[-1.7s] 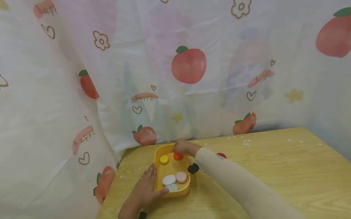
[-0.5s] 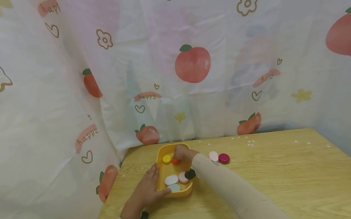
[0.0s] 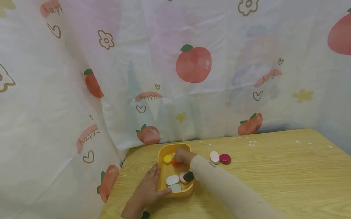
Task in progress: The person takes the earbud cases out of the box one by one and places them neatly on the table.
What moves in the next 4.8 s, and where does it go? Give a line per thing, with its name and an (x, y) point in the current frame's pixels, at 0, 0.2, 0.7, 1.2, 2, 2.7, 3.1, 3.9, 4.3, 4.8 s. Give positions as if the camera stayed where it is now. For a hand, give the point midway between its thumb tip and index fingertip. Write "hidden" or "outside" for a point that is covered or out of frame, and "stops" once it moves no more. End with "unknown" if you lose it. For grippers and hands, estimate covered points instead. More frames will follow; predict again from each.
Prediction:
orange earbud case: (175, 163) (175, 164) (175, 165) (173, 165) (172, 162) (174, 160) (175, 159) (180, 157) (186, 156) (191, 154)
right hand: (183, 159) (184, 160) (183, 162) (180, 163) (178, 161) (179, 159) (182, 158) (186, 155) (191, 154) (197, 153)

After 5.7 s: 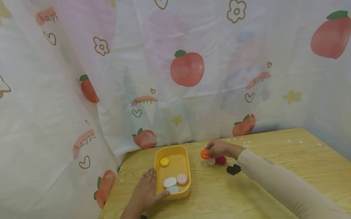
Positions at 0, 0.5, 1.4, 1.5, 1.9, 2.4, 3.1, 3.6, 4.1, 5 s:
orange earbud case: (206, 155) (212, 154) (223, 156) (224, 156) (227, 157) (232, 157) stops
right hand: (211, 152) (217, 153) (229, 154) (230, 154) (233, 155) (238, 154) stops

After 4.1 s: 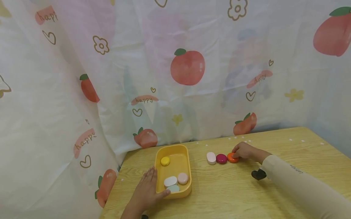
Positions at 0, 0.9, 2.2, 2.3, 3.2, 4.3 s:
right hand: (239, 155) (238, 154) (204, 142) (202, 142) (186, 148) (177, 153)

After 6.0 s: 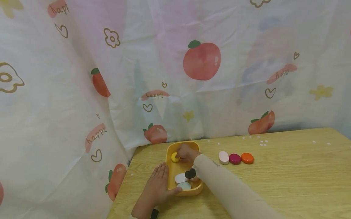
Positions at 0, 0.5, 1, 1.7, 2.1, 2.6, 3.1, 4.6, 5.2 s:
yellow earbud case: (175, 158) (176, 158) (176, 158) (176, 157) (178, 156) (182, 151) (189, 150) (213, 147) (226, 146)
right hand: (183, 156) (183, 156) (183, 157) (184, 156) (186, 154) (190, 150) (196, 149) (221, 145) (234, 144)

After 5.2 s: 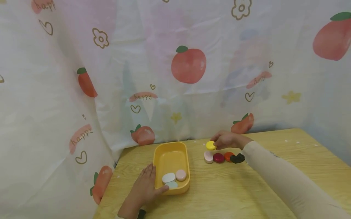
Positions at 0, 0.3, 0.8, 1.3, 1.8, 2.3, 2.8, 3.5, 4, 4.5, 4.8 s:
yellow earbud case: (211, 145) (216, 145) (224, 147) (230, 149) (236, 152) (240, 153) stops
right hand: (218, 144) (223, 143) (232, 144) (237, 147) (243, 149) (247, 151) stops

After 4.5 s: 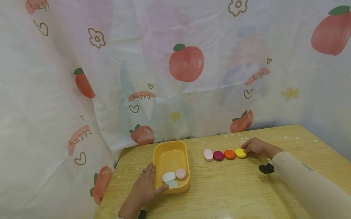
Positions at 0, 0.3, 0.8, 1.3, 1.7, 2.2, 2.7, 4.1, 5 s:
right hand: (249, 150) (248, 150) (248, 148) (243, 144) (233, 142) (218, 143) (202, 145) (180, 156) (173, 166)

